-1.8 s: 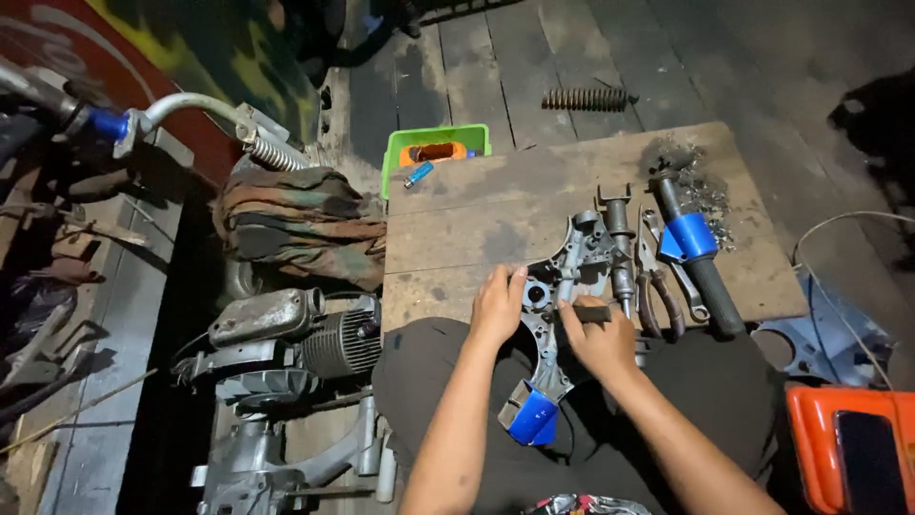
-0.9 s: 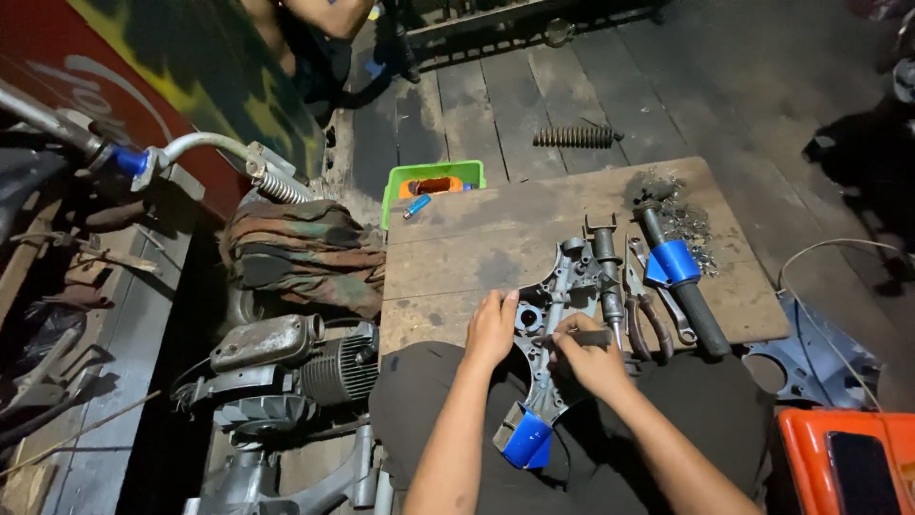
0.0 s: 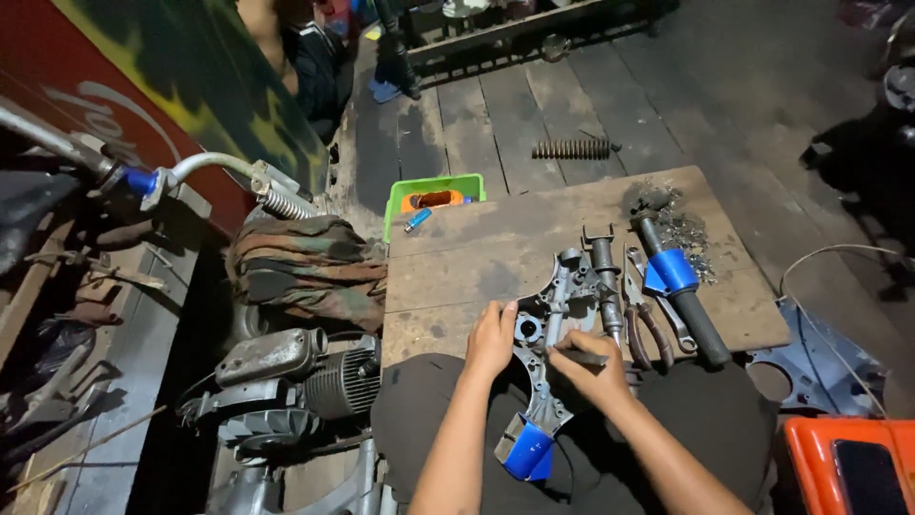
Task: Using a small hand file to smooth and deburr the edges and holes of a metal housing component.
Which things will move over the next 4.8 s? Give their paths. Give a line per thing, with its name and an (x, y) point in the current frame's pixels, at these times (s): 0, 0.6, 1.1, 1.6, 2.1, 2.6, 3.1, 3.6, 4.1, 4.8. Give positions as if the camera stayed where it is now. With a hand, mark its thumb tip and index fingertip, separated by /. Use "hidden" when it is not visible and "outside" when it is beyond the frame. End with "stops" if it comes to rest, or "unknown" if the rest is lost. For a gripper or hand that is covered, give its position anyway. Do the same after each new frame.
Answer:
small dark hand file: (579, 356) (575, 363) (598, 372) (578, 409) (576, 397) (577, 396) (577, 389) (583, 403) (591, 428) (574, 452)
left hand: (512, 302)/(508, 313) (508, 301)/(504, 313) (507, 306)/(503, 319) (503, 310)/(500, 322) (503, 311)/(498, 322) (503, 312)/(499, 324) (504, 313)/(500, 325) (504, 311)/(498, 325) (503, 310)/(493, 325) (499, 311)/(491, 332)
right hand: (551, 355)/(559, 355) (546, 354)/(550, 361) (575, 374)/(576, 366) (552, 394)/(554, 398) (553, 382)/(554, 394) (552, 387)/(556, 397) (554, 383)/(556, 390) (557, 388)/(558, 399) (564, 407)/(560, 417) (545, 429)/(544, 434)

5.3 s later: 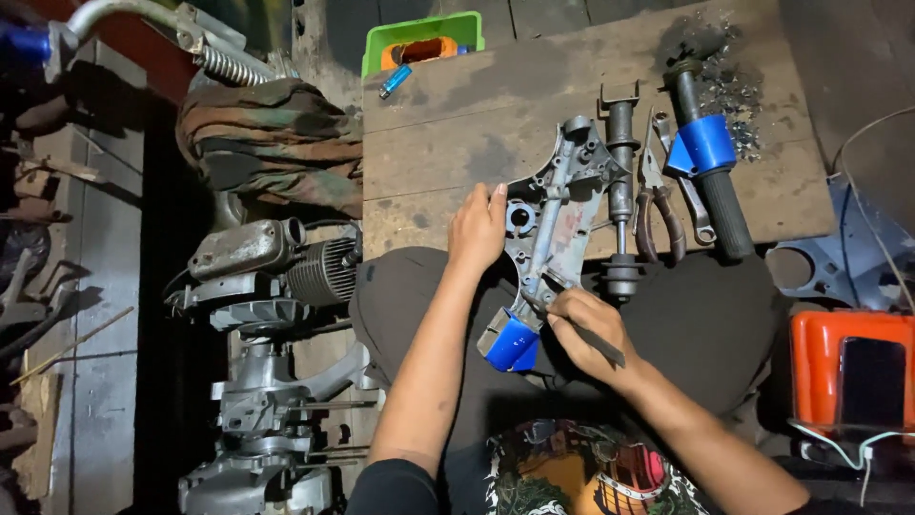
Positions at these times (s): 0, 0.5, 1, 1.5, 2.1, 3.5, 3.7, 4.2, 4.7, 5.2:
small dark hand file: (578, 330) (566, 341) (567, 345) (614, 335) (626, 258) (566, 226) (563, 224) (557, 219) (562, 225) (612, 206)
left hand: (503, 188)/(491, 199) (502, 187)/(493, 207) (502, 188)/(493, 206) (503, 190)/(491, 198) (500, 184)/(508, 182) (516, 179)/(524, 180) (517, 179)/(525, 182) (519, 180)/(525, 184) stops
right hand: (551, 308)/(545, 316) (546, 318)/(543, 323) (555, 332)/(550, 330) (579, 312)/(577, 312) (600, 252)/(606, 243) (552, 213)/(565, 233) (550, 210)/(557, 229) (545, 214)/(553, 210) (553, 217)/(559, 233) (590, 187)/(588, 183)

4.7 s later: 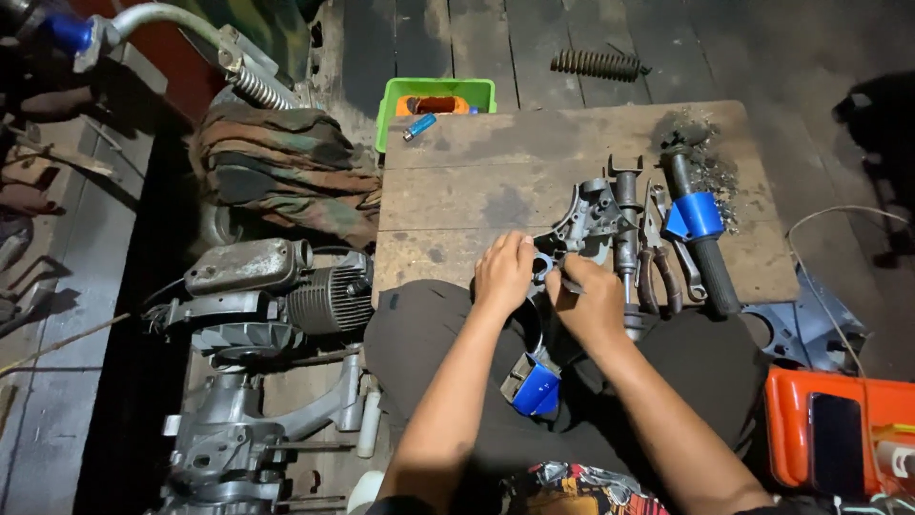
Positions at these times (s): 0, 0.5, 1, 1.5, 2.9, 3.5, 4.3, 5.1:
small dark hand file: (568, 280) (610, 268) (616, 228) (623, 193) (614, 186) (582, 201) (600, 201) (595, 206)
right hand: (559, 272)/(565, 287) (591, 250)/(590, 246) (597, 228)/(599, 239) (595, 204)/(602, 215) (584, 203)/(597, 215) (567, 214)/(574, 215) (583, 209)/(580, 214) (574, 213)/(577, 217)

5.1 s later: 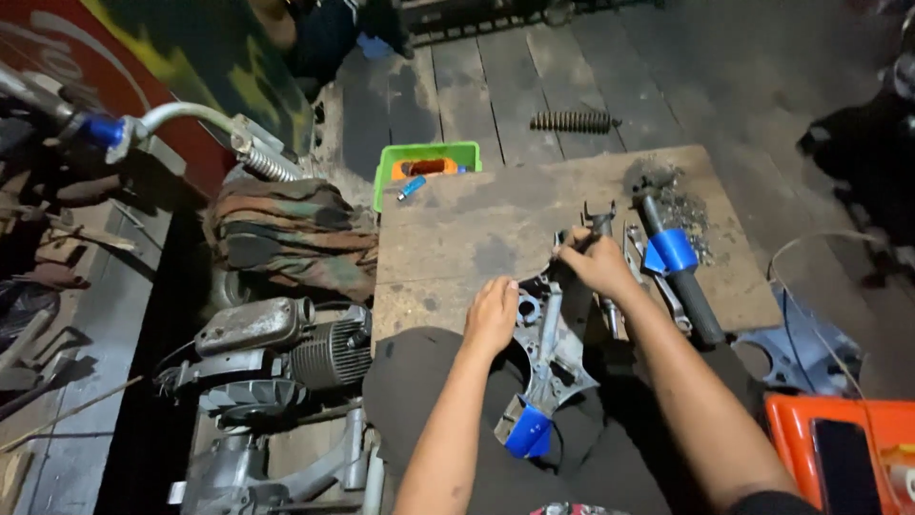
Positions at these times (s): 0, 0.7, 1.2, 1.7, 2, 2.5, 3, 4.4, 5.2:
small dark hand file: (582, 245) (585, 240) (587, 238) (580, 241) (585, 226) stops

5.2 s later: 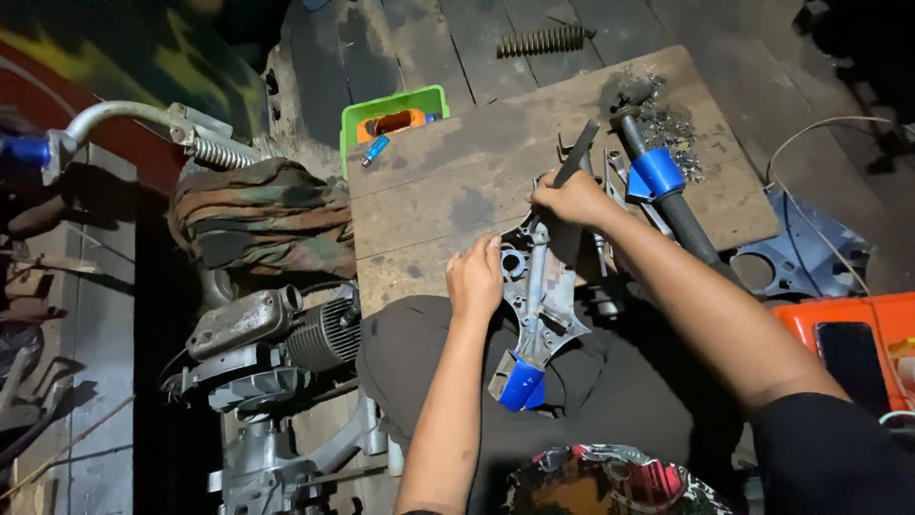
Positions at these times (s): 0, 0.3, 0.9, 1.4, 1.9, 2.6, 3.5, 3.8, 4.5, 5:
small dark hand file: (568, 167) (564, 176) (586, 184) (634, 242) (592, 255) (588, 268) (583, 237) (563, 240) (563, 197) (566, 205)
right hand: (534, 197)/(542, 208) (539, 203)/(545, 214) (550, 203)/(553, 214) (582, 226)/(581, 244) (555, 263)/(548, 251) (552, 272)/(543, 251) (556, 235)/(548, 229) (544, 236)/(537, 228) (540, 213)/(537, 214) (546, 217)/(541, 217)

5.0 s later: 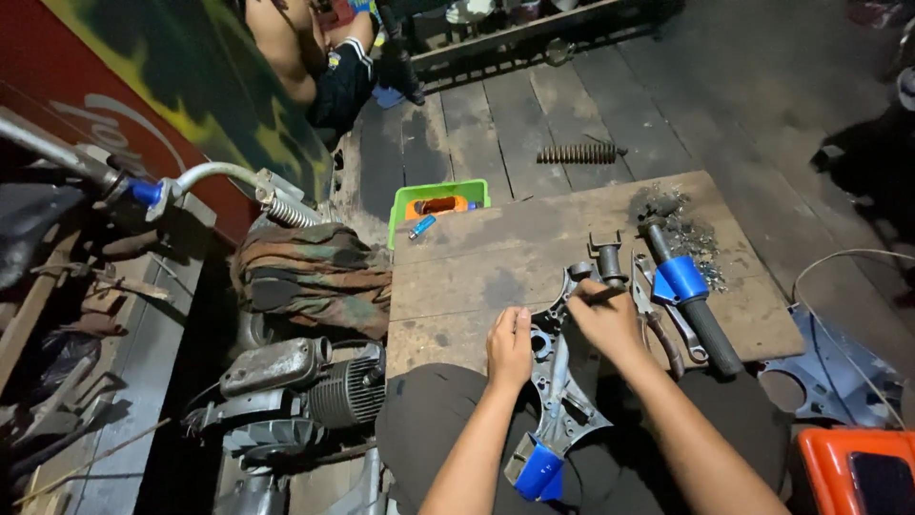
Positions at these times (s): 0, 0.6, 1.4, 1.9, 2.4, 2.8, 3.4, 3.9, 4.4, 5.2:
small dark hand file: (596, 298) (601, 297) (584, 291) (605, 297) (612, 301) (589, 287) (580, 322) (596, 300) (569, 321) (599, 300)
right hand: (577, 306)/(573, 306) (577, 303)/(576, 305) (569, 302)/(575, 303) (577, 300)/(580, 299) (583, 299)/(579, 298) (568, 295)/(566, 301) (563, 315)/(556, 311) (577, 295)/(574, 304) (557, 311)/(558, 311) (571, 306)/(566, 303)

